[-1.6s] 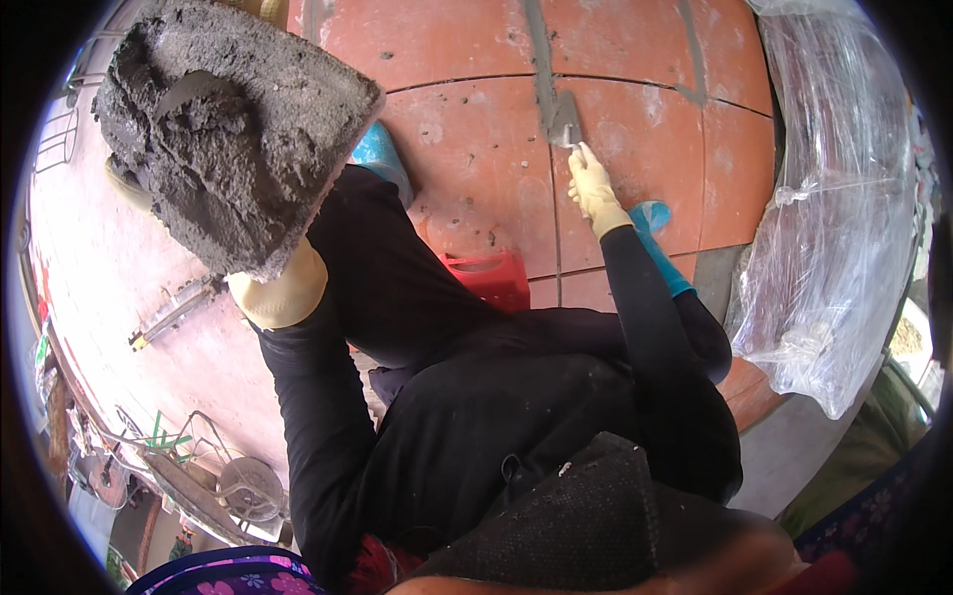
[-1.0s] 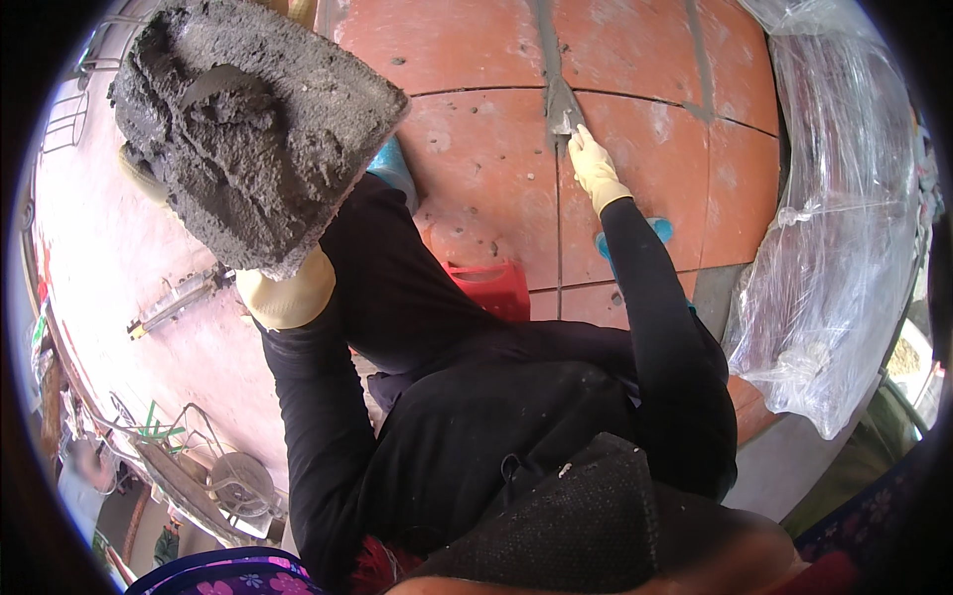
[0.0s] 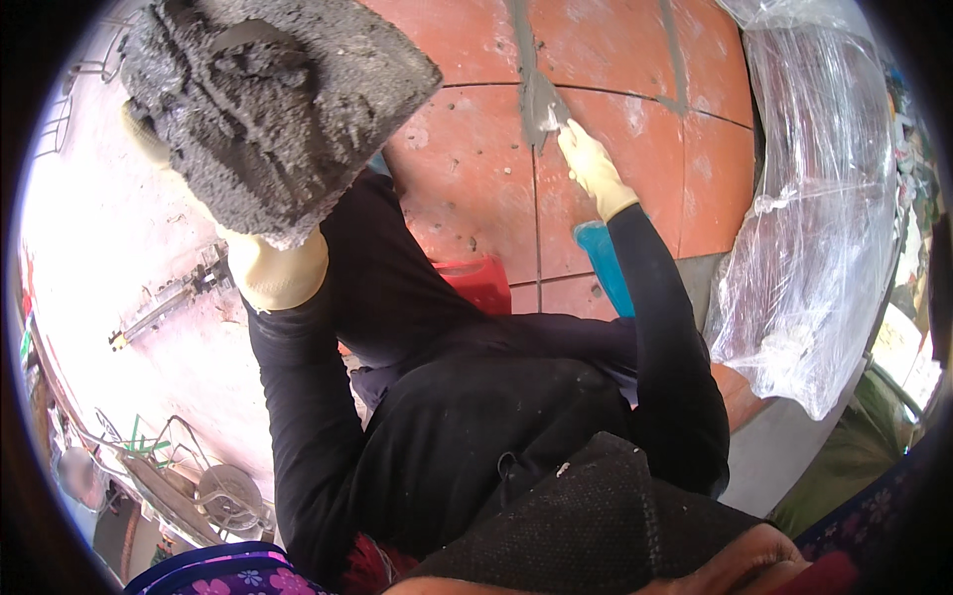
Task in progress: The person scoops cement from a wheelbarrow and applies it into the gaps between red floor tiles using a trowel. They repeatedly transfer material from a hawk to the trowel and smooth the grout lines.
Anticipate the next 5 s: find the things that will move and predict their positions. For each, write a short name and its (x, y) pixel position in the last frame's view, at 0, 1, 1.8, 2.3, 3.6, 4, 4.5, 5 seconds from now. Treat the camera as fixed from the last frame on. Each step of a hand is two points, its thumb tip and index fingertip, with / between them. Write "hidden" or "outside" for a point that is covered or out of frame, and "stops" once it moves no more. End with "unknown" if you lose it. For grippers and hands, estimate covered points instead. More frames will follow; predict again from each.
pointed trowel with wooden handle: (549, 113) (545, 165) (571, 146) (562, 116) (549, 178) stops
left hand: (188, 47)/outside (127, 93)/outside (139, 87)/outside (149, 60)/outside (105, 145)/outside unknown
right hand: (564, 138)/(570, 132) (552, 187)/(557, 175) (566, 178)/(570, 185) (571, 145)/(577, 147) (537, 233)/(549, 196) stops

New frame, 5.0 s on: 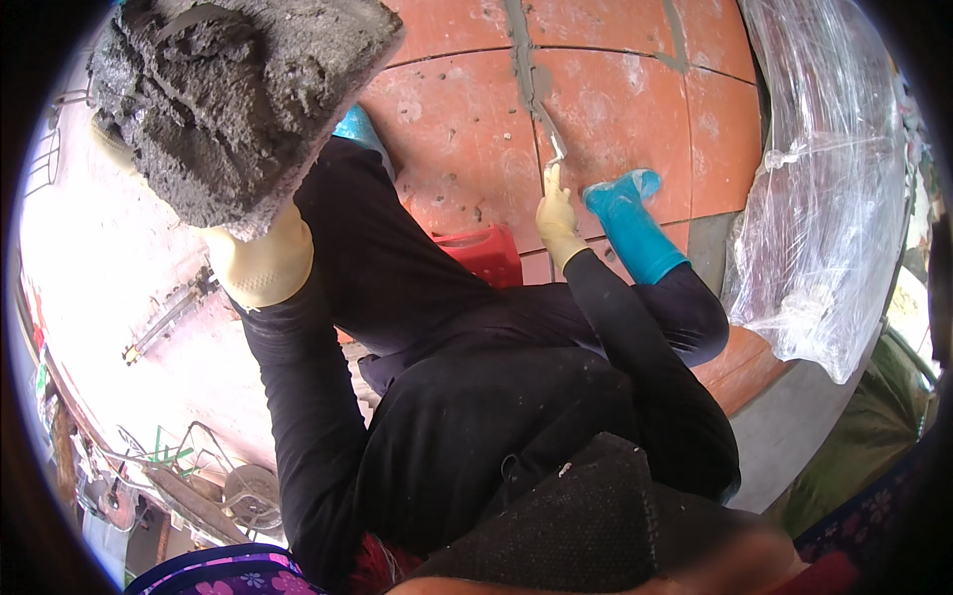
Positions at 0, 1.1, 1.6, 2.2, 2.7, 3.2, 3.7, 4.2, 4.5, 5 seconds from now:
rectangular mortar hawk with cement: hidden hidden (199, 106) (202, 97) (218, 79) (241, 67) (271, 52) (270, 66) (258, 93) (235, 106)
pointed trowel with wooden handle: (554, 141) (546, 98) (485, 68) (502, 86) (510, 105) (517, 132) (530, 136) (554, 123) (556, 106) (549, 126)
right hand: (546, 201)/(556, 164) (543, 155)/(545, 121) (492, 101)/(482, 110) (506, 123)/(496, 131) (513, 147)/(500, 158) (523, 176)/(511, 172) (556, 180)/(531, 167) (568, 168)/(569, 148) (572, 144)/(569, 128) (568, 166)/(564, 150)

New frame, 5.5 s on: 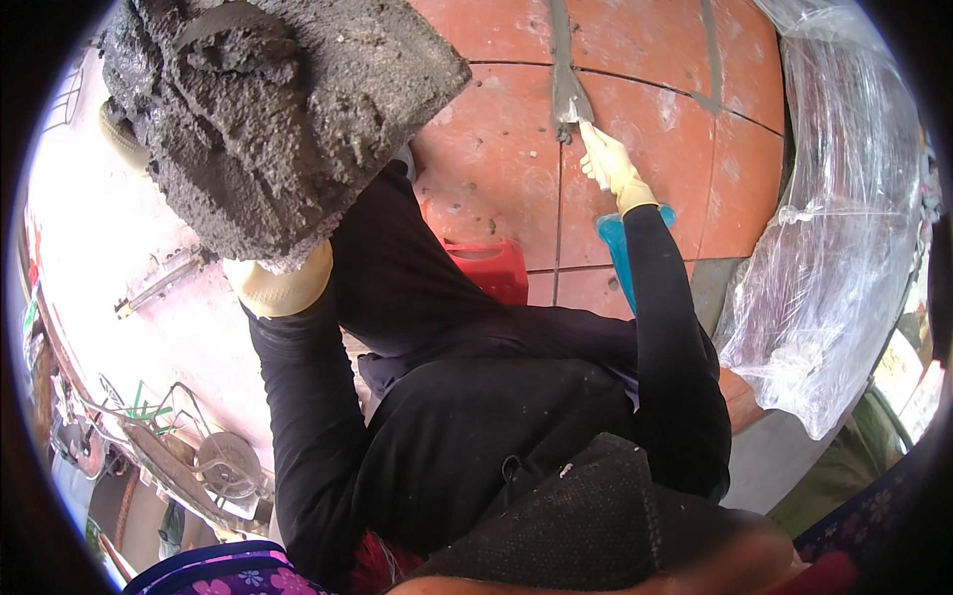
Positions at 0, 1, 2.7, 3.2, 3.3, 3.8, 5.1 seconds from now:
rectangular mortar hawk with cement: (276, 107) hidden hidden (282, 101) (289, 108) (282, 103) (275, 74)
pointed trowel with wooden handle: (570, 103) (571, 160) (578, 171) (562, 163) (571, 154) (557, 160) (553, 178)
right hand: (584, 125)/(580, 128) (581, 187)/(577, 189) (590, 210)/(579, 219) (581, 195)/(568, 210) (585, 189)/(571, 203) (573, 195)/(558, 211) (557, 210)/(552, 212)

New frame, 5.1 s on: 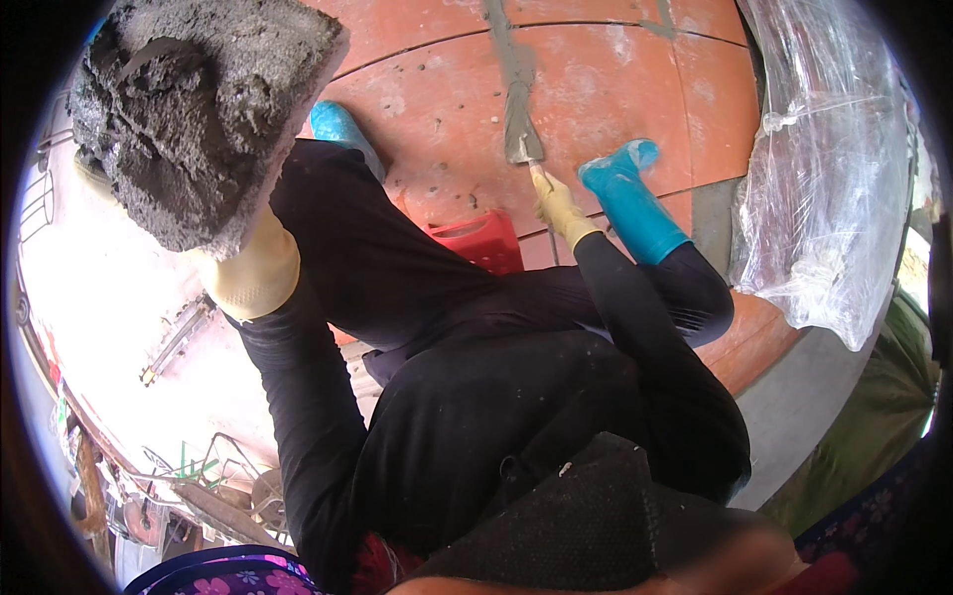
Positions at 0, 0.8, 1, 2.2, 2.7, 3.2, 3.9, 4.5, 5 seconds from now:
rectangular mortar hawk with cement: (201, 112) (203, 130) (193, 138) hidden hidden (186, 139) (187, 160) (186, 132) (203, 72)
pointed trowel with wooden handle: (523, 140) (539, 123) (544, 144) (553, 128) (530, 90) (534, 99) (533, 106) (546, 148) (662, 53)
right hand: (534, 170)/(532, 174) (554, 148)/(553, 153) (561, 173)/(562, 172) (569, 157)/(567, 160) (545, 113)/(547, 119) (553, 125)/(551, 131) (548, 129)/(550, 135) (561, 174)/(562, 183) (647, 143)/(673, 119)

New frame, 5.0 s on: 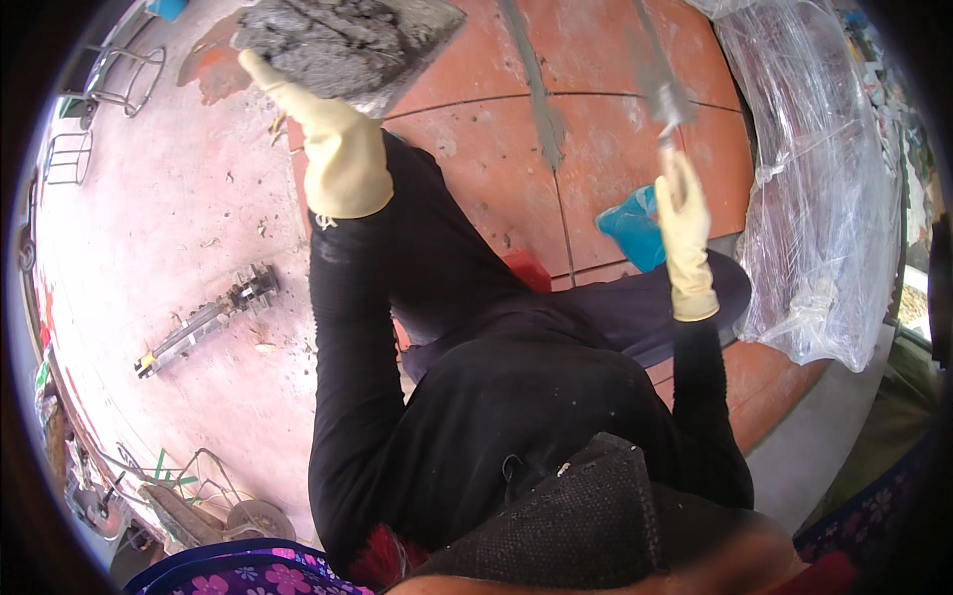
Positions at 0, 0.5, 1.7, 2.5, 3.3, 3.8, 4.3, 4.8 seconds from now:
rectangular mortar hawk with cement: (350, 48) (236, 127) (147, 242) (182, 224) (180, 291) (189, 289) (193, 304) (182, 315)
pointed trowel with wooden handle: (667, 107) (702, 31) (759, 91) (507, 104) (442, 97) (406, 101) (370, 150) (364, 184)
left hand: (241, 63)/(299, 2) (165, 185)/(195, 97) (111, 350)/(96, 209) (123, 243)/(125, 183) (130, 315)/(123, 249) (134, 297)/(129, 260) (136, 313)/(130, 284) (124, 333)/(123, 273)
right hand: (658, 177)/(677, 160) (680, 115)/(694, 93) (718, 134)/(720, 112) (549, 127)/(537, 130) (465, 118)/(465, 134) (431, 111)/(432, 128) (400, 143)/(407, 162) (392, 162)/(405, 179)

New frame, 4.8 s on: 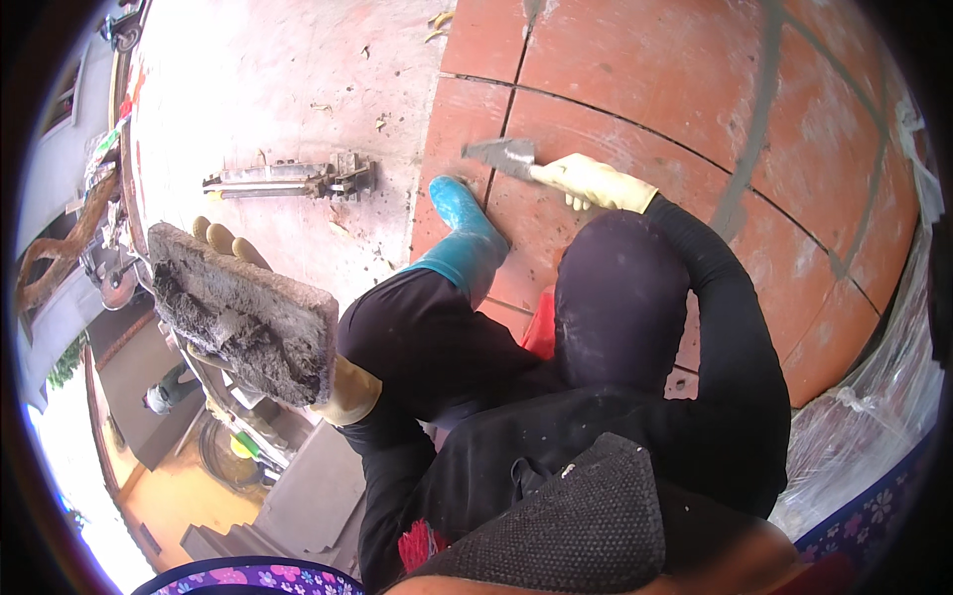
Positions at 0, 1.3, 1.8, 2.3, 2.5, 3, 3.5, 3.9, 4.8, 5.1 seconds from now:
rectangular mortar hawk with cement: (241, 314) (240, 303) (245, 314) (277, 287) (284, 287) (284, 290) (277, 313) (289, 307) (306, 269) (315, 259)
pointed trowel with wooden handle: (506, 158) (702, 137) (707, 143) (625, 140) (738, 82) (428, 118) (403, 112) (413, 152) (438, 164) (465, 160)
left hand: (177, 339)/(177, 247) (184, 338)/(183, 232) (189, 352)/(181, 259) (218, 300)/(209, 205) (217, 352)/(221, 220) (225, 353)/(237, 240) (214, 355)/(225, 243) (219, 340)/(238, 228) (222, 298)/(259, 206) (229, 292)/(261, 178)
right hand: (548, 156)/(553, 174) (706, 184)/(685, 191) (705, 182)/(684, 194) (678, 182)/(668, 181) (747, 146)/(761, 108) (627, 202)/(596, 114) (611, 205)/(575, 107) (558, 250)/(529, 178) (568, 255)/(551, 187) (561, 274)/(565, 212)

